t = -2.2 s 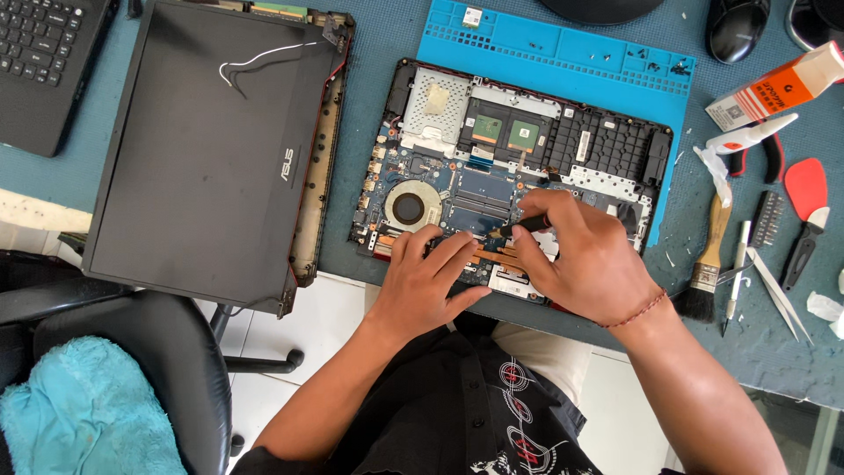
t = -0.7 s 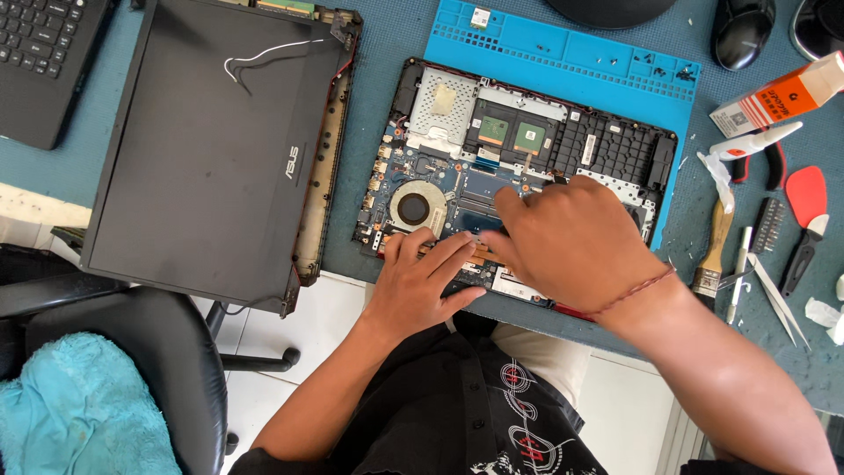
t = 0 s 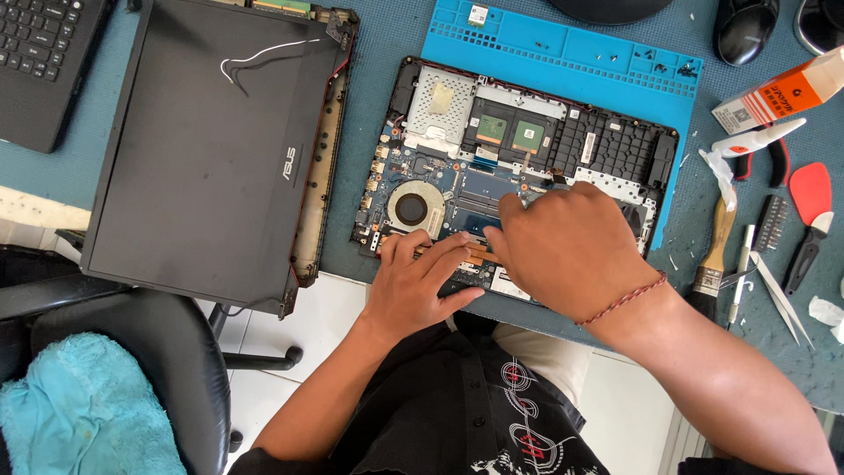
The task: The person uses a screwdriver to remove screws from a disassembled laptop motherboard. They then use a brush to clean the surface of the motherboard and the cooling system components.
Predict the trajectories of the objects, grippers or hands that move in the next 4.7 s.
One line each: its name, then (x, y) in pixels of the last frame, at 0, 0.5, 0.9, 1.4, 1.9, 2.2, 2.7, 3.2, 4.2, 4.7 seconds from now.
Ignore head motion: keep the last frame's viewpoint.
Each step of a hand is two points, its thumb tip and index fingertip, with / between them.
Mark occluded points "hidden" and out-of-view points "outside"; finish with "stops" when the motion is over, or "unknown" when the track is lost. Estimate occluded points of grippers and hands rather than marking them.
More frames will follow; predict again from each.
right hand: (502, 231)/(525, 224) (503, 246)/(516, 222) (496, 239)/(502, 232) (491, 226)/(515, 231) (493, 238)/(511, 226) (506, 242)/(522, 237) (516, 239)/(520, 233) (503, 241)/(511, 227) (507, 245)/(510, 234) (502, 244)/(499, 226)

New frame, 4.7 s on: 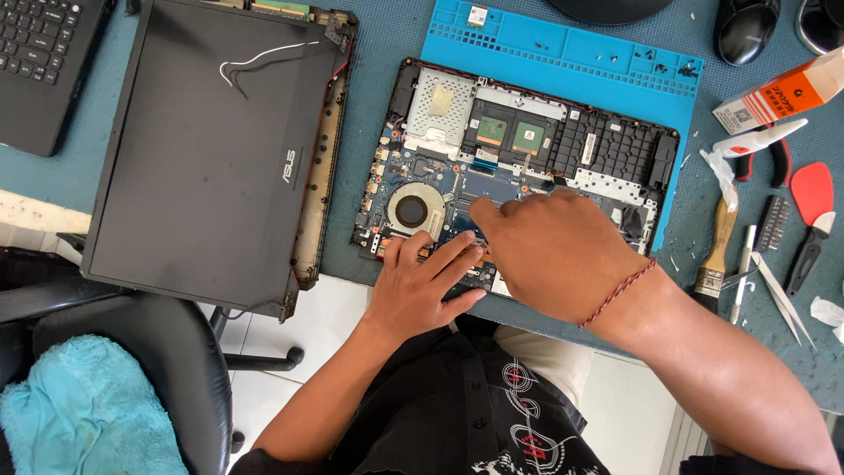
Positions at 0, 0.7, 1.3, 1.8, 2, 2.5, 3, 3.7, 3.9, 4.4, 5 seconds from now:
black and red screwdriver: hidden hidden hidden (579, 220) (571, 242) (577, 267) (588, 275) (694, 235) (678, 236) (678, 255) (668, 263)
left hand: (483, 290)/(478, 251) (486, 289)/(480, 251) (487, 290)/(482, 251) (488, 291)/(472, 250) (492, 287)/(475, 251) (523, 279)/(520, 268) (528, 268)/(529, 264) (620, 220)/(612, 220) (633, 102)/(629, 103) (597, 58)/(590, 56) (611, 59)/(603, 58)
right hand: (504, 248)/(500, 230) (503, 256)/(501, 236) (507, 245)/(513, 237) (577, 220)/(579, 210) (575, 224)/(577, 244) (585, 273)/(573, 262) (583, 279)/(565, 262) (688, 222)/(685, 224) (661, 240)/(659, 246) (676, 247)/(656, 253) (670, 257)/(654, 259)

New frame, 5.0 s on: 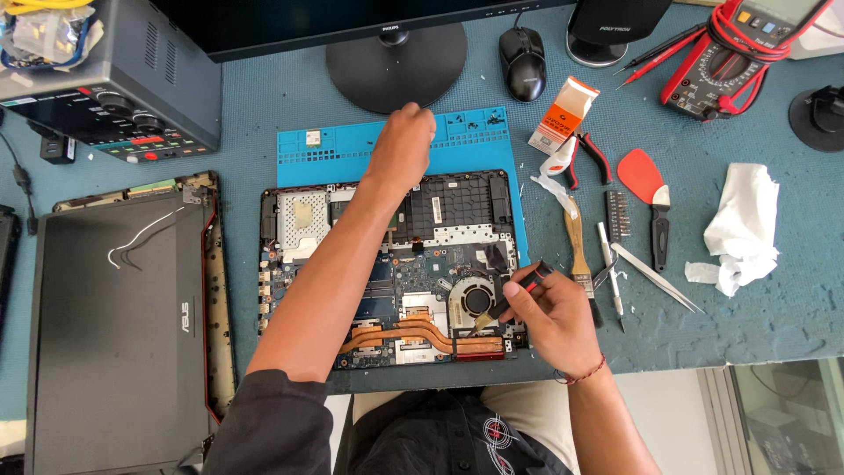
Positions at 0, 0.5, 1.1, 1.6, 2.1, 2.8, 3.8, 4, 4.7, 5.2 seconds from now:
black and red screwdriver: (514, 293) (511, 289) (505, 291) (504, 289) (488, 268) (404, 314) (393, 352) (398, 351) (417, 370) (431, 355)
left hand: (430, 133)/(425, 134) (431, 125)/(437, 119) (423, 122)/(427, 126) (422, 134)/(424, 144) (412, 236)/(417, 233) (347, 350)/(353, 340) (320, 388)/(327, 383) (317, 385)/(327, 382) (340, 399)/(339, 400) (327, 394)/(327, 399)
right hand: (512, 288)/(504, 292) (508, 282)/(501, 286) (502, 282)/(501, 288) (498, 280)/(498, 286) (489, 264)/(484, 266) (403, 312)/(397, 310) (396, 357)/(388, 345) (400, 354)/(392, 342) (415, 376)/(414, 362) (430, 355)/(426, 346)

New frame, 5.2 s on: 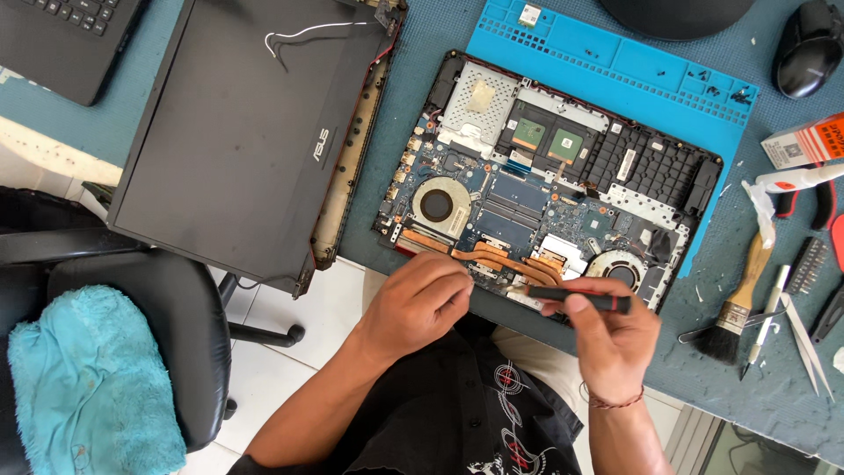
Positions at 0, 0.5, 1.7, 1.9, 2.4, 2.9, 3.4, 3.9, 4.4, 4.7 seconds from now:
black and red screwdriver: (572, 298) (562, 291) (556, 290) (553, 287) (542, 266) (501, 254) hidden hidden hidden hidden
left hand: (468, 284)/(466, 288) (470, 289)/(468, 293) (461, 292)/(461, 293) (463, 302)/(463, 297) (475, 285)/(464, 267) (482, 278)/(462, 266) (475, 275)/(466, 264) (474, 285)/(463, 265) stops
right hand: (572, 298)/(569, 288) (555, 294)/(555, 284) (554, 291)/(550, 283) (552, 295)/(545, 283) (529, 273)/(547, 242) (500, 258)/(490, 226) (465, 268)/(457, 256) (462, 278)/(482, 267) (464, 262)/(500, 265) (459, 265)/(475, 265)

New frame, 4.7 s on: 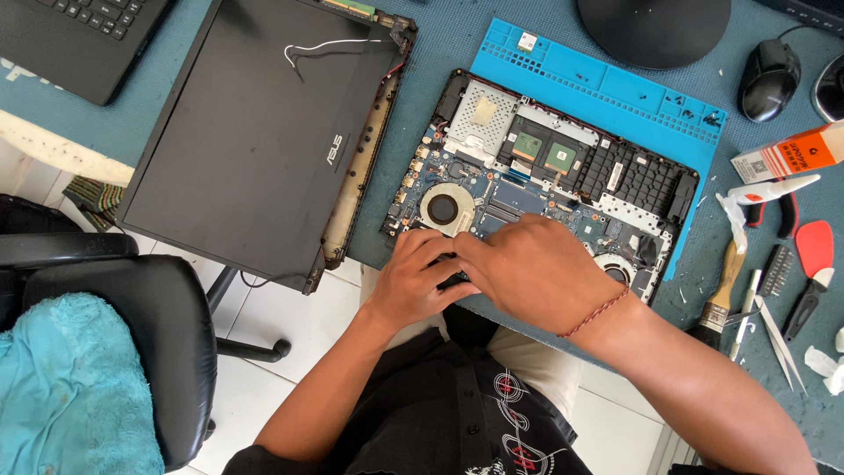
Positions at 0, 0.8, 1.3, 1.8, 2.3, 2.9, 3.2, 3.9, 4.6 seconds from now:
right hand: (468, 260)/(482, 261) (490, 277)/(487, 265) (495, 280)/(496, 275) (490, 273)/(503, 263) (486, 272)/(501, 267) (481, 270)/(502, 258) (482, 266)/(499, 259) (490, 277)/(492, 264) (483, 265)/(508, 258)

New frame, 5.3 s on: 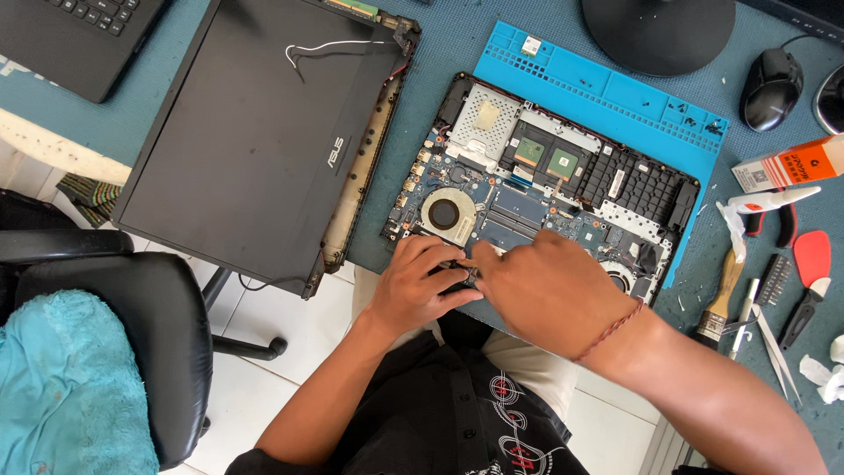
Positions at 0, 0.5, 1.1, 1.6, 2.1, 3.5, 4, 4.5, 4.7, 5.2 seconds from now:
black and red screwdriver: hidden hidden hidden hidden hidden hidden hidden hidden (494, 275) (552, 279)
left hand: (481, 292)/(463, 278) (479, 289)/(464, 276) (480, 291)/(463, 278) (480, 291)/(465, 277) (481, 291)/(463, 280) (481, 289)/(465, 279) (481, 291)/(465, 279) (482, 292)/(464, 279) (481, 291)/(464, 278) (502, 285)/(504, 278)
right hand: (495, 284)/(502, 278) (490, 279)/(505, 280) (496, 292)/(502, 281) (493, 276)/(507, 276) (491, 285)/(498, 271) (486, 277)/(506, 272) (492, 276)/(508, 268) (483, 284)/(505, 280) (499, 283)/(508, 279) (542, 275)/(543, 277)

